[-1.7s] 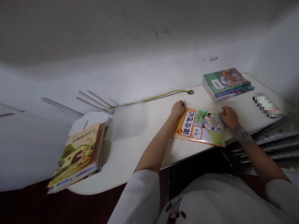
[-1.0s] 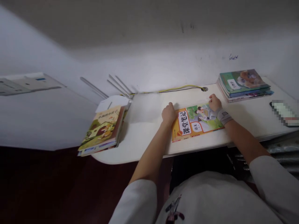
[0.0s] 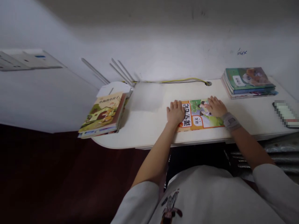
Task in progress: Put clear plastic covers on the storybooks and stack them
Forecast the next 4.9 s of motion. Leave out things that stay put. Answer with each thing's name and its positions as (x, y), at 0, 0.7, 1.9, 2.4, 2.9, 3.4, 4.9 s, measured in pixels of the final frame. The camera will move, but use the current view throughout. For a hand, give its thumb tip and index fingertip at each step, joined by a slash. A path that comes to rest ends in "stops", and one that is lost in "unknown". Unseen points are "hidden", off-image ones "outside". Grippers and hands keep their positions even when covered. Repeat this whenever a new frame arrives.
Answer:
left hand: (184, 108)/(181, 102) (198, 110)/(196, 101) (180, 101)/(178, 96) (179, 100)/(176, 102) (178, 103)/(173, 103) (197, 107)/(195, 100) (175, 112)/(176, 116)
right hand: (205, 107)/(206, 101) (193, 105)/(192, 101) (207, 103)/(207, 99) (213, 100)/(211, 101) (212, 99)/(214, 101) (198, 106)/(194, 101) (206, 107)/(205, 100)

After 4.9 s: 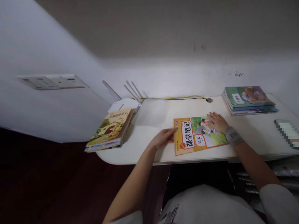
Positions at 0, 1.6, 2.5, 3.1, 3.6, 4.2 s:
orange and green textbook in clear cover: (200, 134) (246, 93) (247, 96) stops
clear plastic book cover: hidden hidden (150, 115) (151, 115) (195, 103) (194, 131)
left hand: (177, 128)/(178, 132) (225, 95)/(223, 95) (156, 123)/(156, 124) (150, 123)/(154, 115) (188, 124)/(190, 113) (172, 145)/(176, 136)
right hand: (208, 122)/(207, 115) (261, 92)/(262, 89) (209, 128)/(210, 120) (210, 127)/(211, 120) (209, 124)/(213, 111) (213, 143)/(211, 135)

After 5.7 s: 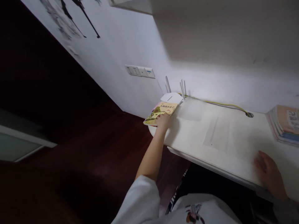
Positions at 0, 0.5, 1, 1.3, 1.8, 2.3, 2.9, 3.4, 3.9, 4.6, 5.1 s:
yellow storybook with house picture: (160, 113) (216, 117) (221, 131) (228, 135) (229, 135) (225, 134) (224, 134) (225, 134) (225, 134) (225, 135) (228, 135)
clear plastic book cover: (218, 134) (218, 134) (218, 134) (218, 134) (218, 134) (218, 134) (218, 134) (218, 134) (218, 134) (250, 136) (252, 136)
left hand: (168, 117)/(165, 115) (204, 118)/(202, 110) (211, 131)/(212, 127) (214, 134)/(213, 130) (217, 141)/(222, 134) (221, 148)/(216, 131) (218, 146)/(214, 131) unknown
right hand: (256, 161)/(258, 152) (250, 160)/(250, 151) (249, 160)/(248, 152) (250, 159)/(248, 152) (244, 156)/(241, 148) (230, 154)/(230, 146) (227, 152)/(229, 145) (231, 150)/(227, 144) (245, 152)/(248, 145) (252, 154)/(254, 140) (253, 153)/(254, 140)

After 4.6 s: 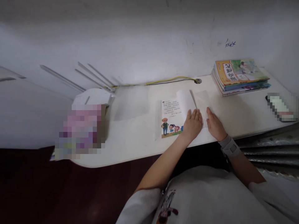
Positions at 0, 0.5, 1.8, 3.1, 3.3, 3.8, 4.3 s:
left hand: (200, 120)/(201, 113) (204, 120)/(204, 112) (196, 105)/(194, 100) (189, 130)/(193, 116) (191, 128)/(197, 117) (199, 129)/(199, 115) (166, 124)/(161, 115)
right hand: (208, 120)/(206, 107) (208, 119)/(206, 107) (203, 121)/(201, 115) (203, 121)/(205, 112) (203, 123)/(205, 113) (203, 123)/(205, 113) (195, 125)/(193, 116)

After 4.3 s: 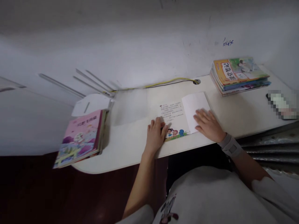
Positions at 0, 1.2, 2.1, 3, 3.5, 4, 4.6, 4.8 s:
yellow storybook with house picture: (183, 117) (185, 117) (186, 116) (203, 110) (200, 109) (199, 112) (193, 113) (195, 112)
clear plastic book cover: (184, 117) (185, 117) (186, 116) (181, 117) (181, 117) (177, 116) (173, 117) (172, 117)
left hand: (166, 126)/(161, 118) (165, 126)/(163, 121) (155, 119)/(158, 120) (195, 121)/(189, 114) (197, 123)/(191, 115) (183, 127)/(178, 117) (180, 128)/(173, 118) (180, 128)/(172, 118)
right hand: (196, 127)/(193, 117) (189, 134)/(188, 118) (190, 132)/(188, 118) (217, 113)/(218, 106) (211, 117)/(207, 100) (186, 129)/(180, 117) (180, 125)/(173, 117) (177, 107)/(175, 94)

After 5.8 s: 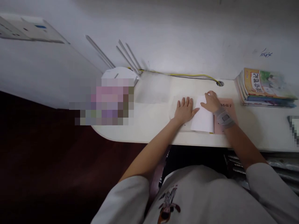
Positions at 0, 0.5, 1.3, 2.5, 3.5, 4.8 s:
left hand: (198, 109)/(191, 99) (198, 108)/(191, 99) (197, 108)/(189, 98) (187, 105)/(190, 99) (191, 123)/(182, 111) (185, 122)/(177, 110)
right hand: (202, 103)/(204, 97) (199, 104)/(201, 98) (198, 105)/(199, 100) (200, 103)/(197, 99) (197, 105)/(197, 99) (194, 119)/(194, 109)

